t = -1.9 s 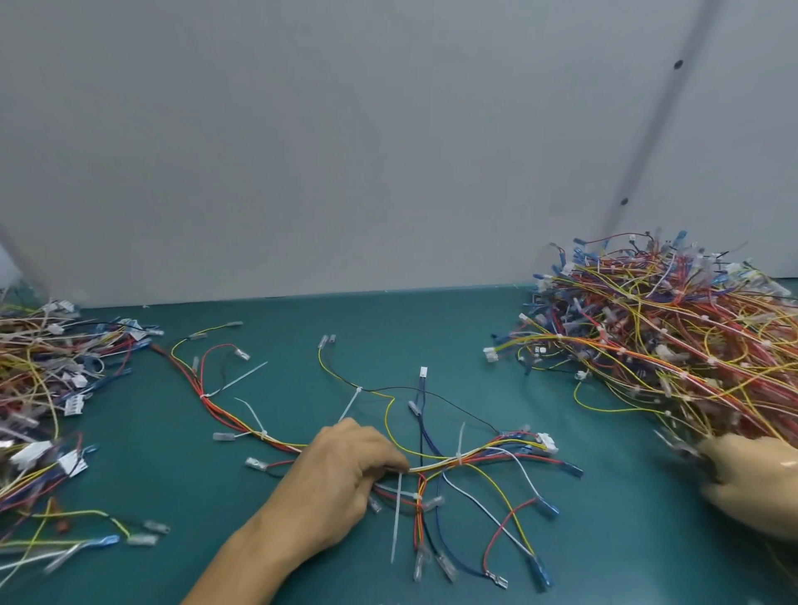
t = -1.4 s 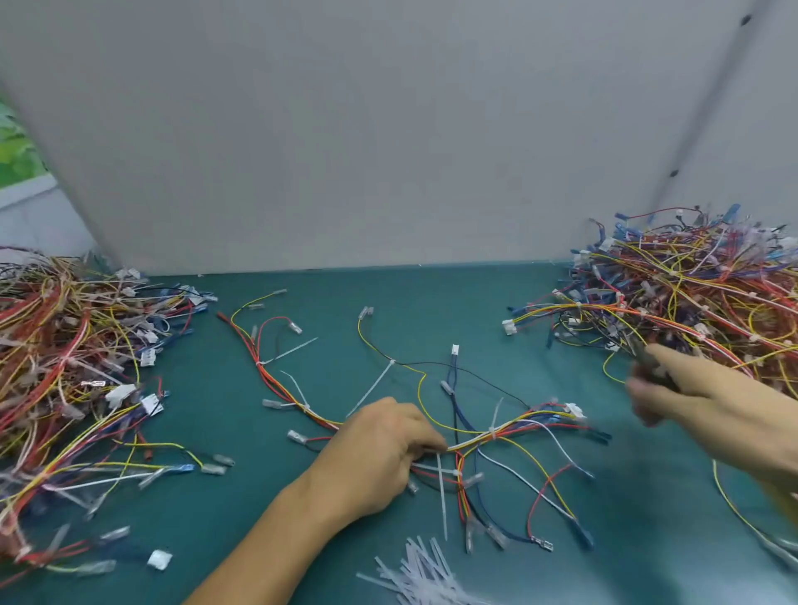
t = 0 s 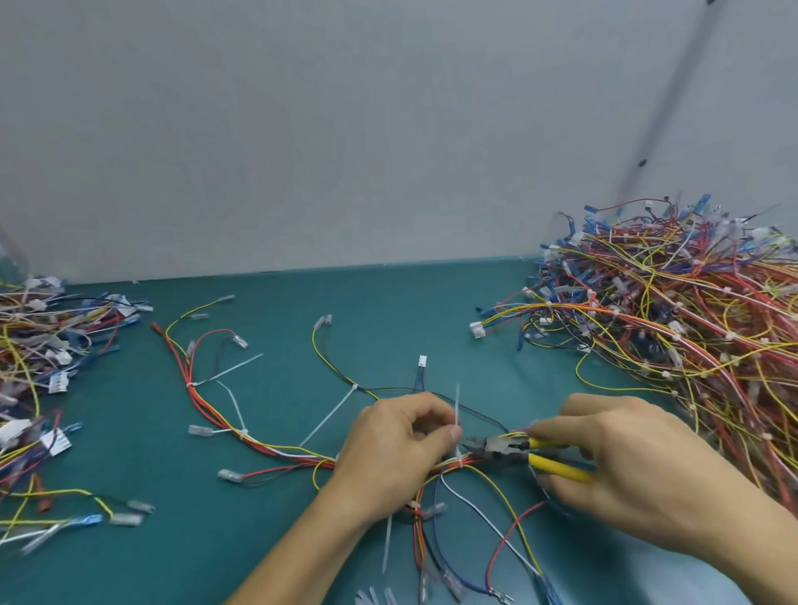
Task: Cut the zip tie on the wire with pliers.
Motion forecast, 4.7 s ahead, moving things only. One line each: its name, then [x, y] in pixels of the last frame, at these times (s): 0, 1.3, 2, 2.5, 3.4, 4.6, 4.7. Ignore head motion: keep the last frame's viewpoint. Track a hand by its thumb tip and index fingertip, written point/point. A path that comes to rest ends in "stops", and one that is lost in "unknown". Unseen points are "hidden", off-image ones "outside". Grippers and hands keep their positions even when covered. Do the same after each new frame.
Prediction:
yellow-handled cutting pliers: [524, 452] [515, 462] [480, 460] [460, 462] [455, 468] [449, 473] [449, 473]
multicolored wire harness: [334, 464] [333, 463] [338, 468] [369, 474] [376, 468] stops
white zip tie tails: [456, 414] [455, 420] [340, 355] [393, 447] [383, 430] stops
left hand: [461, 429]/[459, 431] [462, 431]/[458, 441] [345, 380]/[347, 380] [379, 469]/[401, 457] [395, 441]/[395, 452] [395, 441]/[390, 455] [396, 440]/[389, 455]
right hand: [532, 475]/[514, 430] [551, 497]/[541, 477] [507, 486]/[508, 464] [488, 489]/[483, 461] [475, 483]/[485, 480] [468, 498]/[482, 488] [467, 501]/[484, 492]

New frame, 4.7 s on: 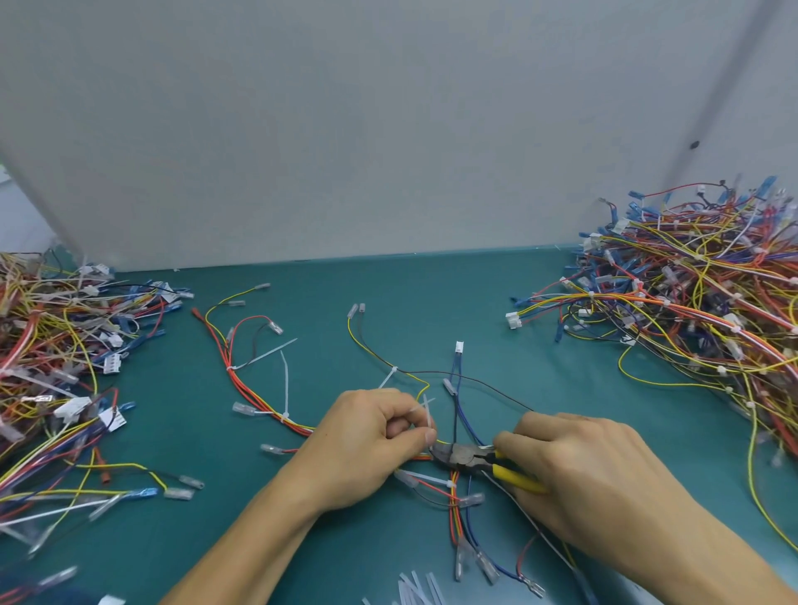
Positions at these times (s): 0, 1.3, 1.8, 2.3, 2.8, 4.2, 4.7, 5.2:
yellow-handled cutting pliers: [489, 463] [486, 407] [500, 405] [525, 482] [522, 485] [512, 498] [517, 480] [473, 436]
multicolored wire harness: [418, 457] [400, 456] [446, 446] [460, 453] [462, 452] [471, 451] [396, 450] [396, 450]
white zip tie tails: [423, 413] [372, 368] [450, 436] [447, 436] [445, 433] [447, 432] [406, 372] [317, 333]
left hand: [435, 428]/[428, 442] [405, 410]/[400, 390] [477, 457]/[484, 439] [455, 455]/[452, 459] [458, 449]/[452, 457] [452, 444]/[453, 456] [414, 395]/[406, 416] [340, 371]/[340, 361]
right hand: [508, 491]/[526, 483] [471, 436]/[488, 433] [479, 436]/[496, 426] [542, 480]/[532, 452] [538, 491]/[540, 472] [572, 587]/[561, 540] [515, 478]/[528, 460] [488, 466]/[474, 415]

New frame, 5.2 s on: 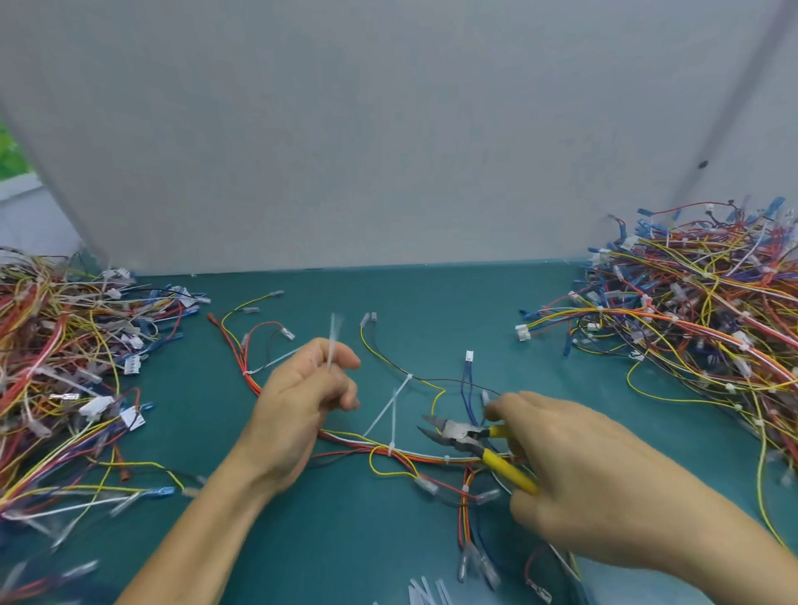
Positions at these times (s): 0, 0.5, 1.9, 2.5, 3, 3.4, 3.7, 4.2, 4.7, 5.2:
yellow-handled cutting pliers: [484, 445] [456, 445] [442, 450] [443, 451] [440, 453] [422, 452] [491, 465] [485, 423] [426, 456] [423, 459]
multicolored wire harness: [393, 452] [385, 447] [384, 444] [385, 446] [384, 446] [369, 445] [369, 445] [466, 468] [432, 476] [420, 476]
white zip tie tails: [333, 341] [372, 398] [376, 388] [378, 389] [376, 389] [302, 302] [276, 329] [366, 409] [353, 415] [352, 414]
left hand: [354, 378]/[354, 368] [392, 410]/[394, 414] [397, 402]/[392, 416] [398, 404]/[393, 417] [397, 398]/[385, 410] [329, 315]/[343, 337] [298, 354]/[294, 350] [377, 419]/[377, 428] [374, 419]/[367, 438] [372, 418]/[363, 438]
right hand: [498, 474]/[484, 424] [475, 467]/[495, 457] [448, 455]/[478, 445] [454, 453]/[474, 446] [451, 454]/[473, 446] [431, 462]/[442, 434] [526, 464]/[506, 448] [482, 447]/[508, 439] [441, 465]/[453, 450] [420, 462]/[442, 442]

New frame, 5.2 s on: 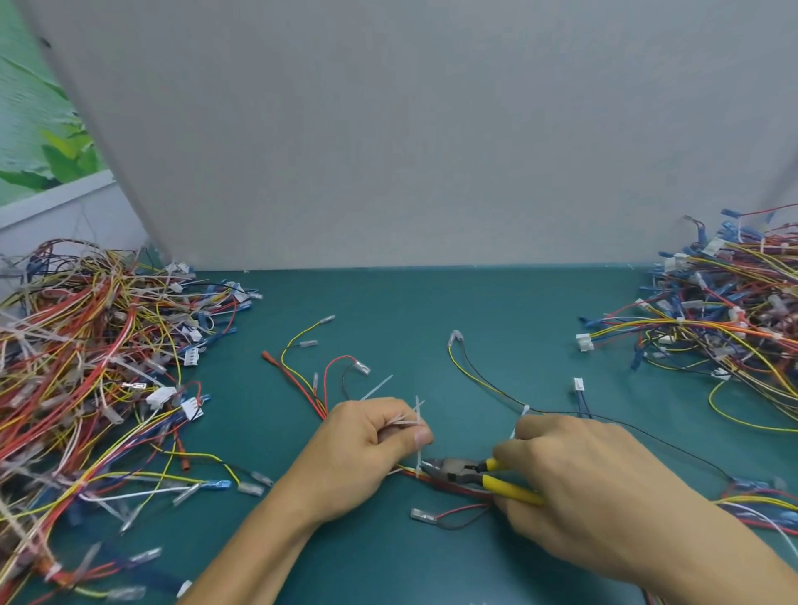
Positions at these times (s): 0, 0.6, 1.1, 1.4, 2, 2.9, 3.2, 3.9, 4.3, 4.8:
yellow-handled cutting pliers: [483, 475] [477, 480] [477, 482] [477, 484] [467, 496] [483, 506] [484, 492] [399, 433] [394, 436] [413, 433]
multicolored wire harness: [480, 494] [477, 496] [478, 500] [477, 501] [404, 471] [420, 476] [415, 472] [390, 465] [387, 467] [410, 463]
white zip tie tails: [407, 422] [406, 423] [407, 424] [404, 422] [320, 344] [357, 374] [333, 380] [327, 377] [332, 377] [345, 395]
left hand: [427, 427]/[417, 447] [431, 429]/[412, 444] [431, 431]/[413, 446] [430, 430]/[415, 443] [333, 354]/[354, 360] [364, 382]/[353, 403] [357, 388]/[347, 408] [358, 380]/[345, 409] [361, 383]/[338, 412] [361, 407]/[341, 419]
right hand: [482, 480]/[502, 458] [484, 479]/[502, 471] [494, 478]/[504, 472] [494, 480]/[504, 475] [489, 497]/[491, 480] [514, 505]/[508, 493] [485, 496]/[513, 486] [405, 436]/[420, 432] [407, 440]/[440, 446] [423, 429]/[447, 437]

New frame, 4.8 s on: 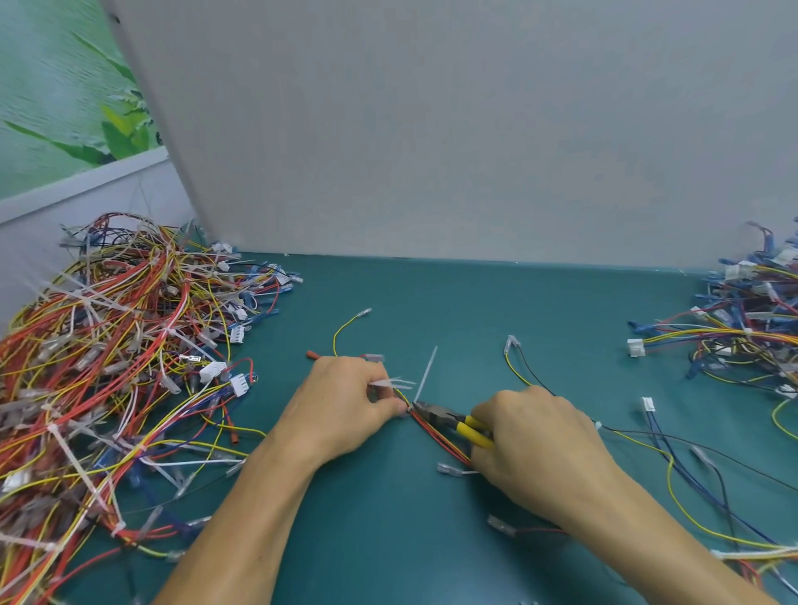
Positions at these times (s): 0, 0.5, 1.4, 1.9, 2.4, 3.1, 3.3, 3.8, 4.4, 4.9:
yellow-handled cutting pliers: [459, 425] [453, 429] [446, 437] [500, 422] [621, 396] [578, 407] [576, 400] [677, 426] [622, 453] [613, 452]
multicolored wire harness: [458, 455] [454, 458] [446, 465] [571, 523] [613, 532] [621, 568] stops
white zip tie tails: [390, 383] [394, 375] [396, 384] [373, 338] [480, 378] [542, 434] [545, 448] [537, 421] [533, 405] [528, 398]
left hand: [406, 396]/[386, 406] [408, 386]/[412, 395] [412, 399]/[422, 391] [400, 359]/[396, 363] [519, 427]/[517, 410] [567, 448]/[580, 422] [571, 455]/[571, 453] [556, 426]/[552, 448] [550, 417]/[536, 435] [547, 412]/[533, 430]
right hand: [470, 422]/[494, 432] [466, 432]/[483, 435] [462, 435]/[487, 443] [516, 433]/[531, 431] [632, 418]/[629, 399] [571, 451]/[576, 437] [571, 445]/[568, 429] [701, 447]/[702, 443] [651, 449]/[626, 429] [645, 447]/[630, 437]

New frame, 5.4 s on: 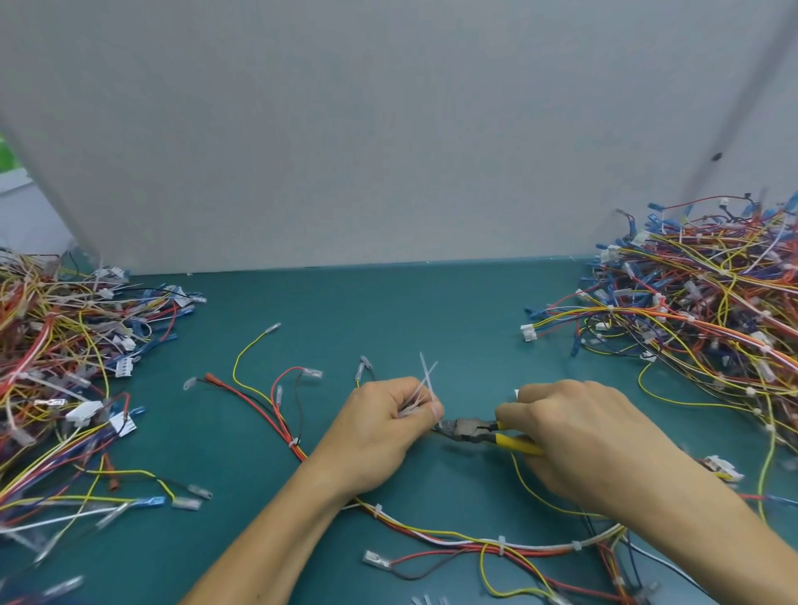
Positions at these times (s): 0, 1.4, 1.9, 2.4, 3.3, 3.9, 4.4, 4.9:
yellow-handled cutting pliers: [496, 435] [452, 497] [472, 354] [569, 411] [557, 285] [497, 355] [589, 268] [594, 273]
multicolored wire harness: [501, 545] [379, 488] [436, 403] [427, 404] [414, 384] [413, 390] [416, 298] [426, 304]
left hand: [439, 401]/[423, 420] [383, 501]/[372, 521] [339, 339]/[343, 340] [299, 319]/[300, 321] [314, 336]/[316, 313] [306, 325]/[316, 312] [266, 293]/[267, 282] [250, 284]/[255, 278]
right hand: [502, 427]/[515, 428] [485, 500]/[477, 478] [473, 367]/[475, 359] [579, 433]/[579, 405] [537, 288]/[552, 292] [486, 361]/[500, 362] [529, 263]/[544, 265] [536, 265]/[551, 267]

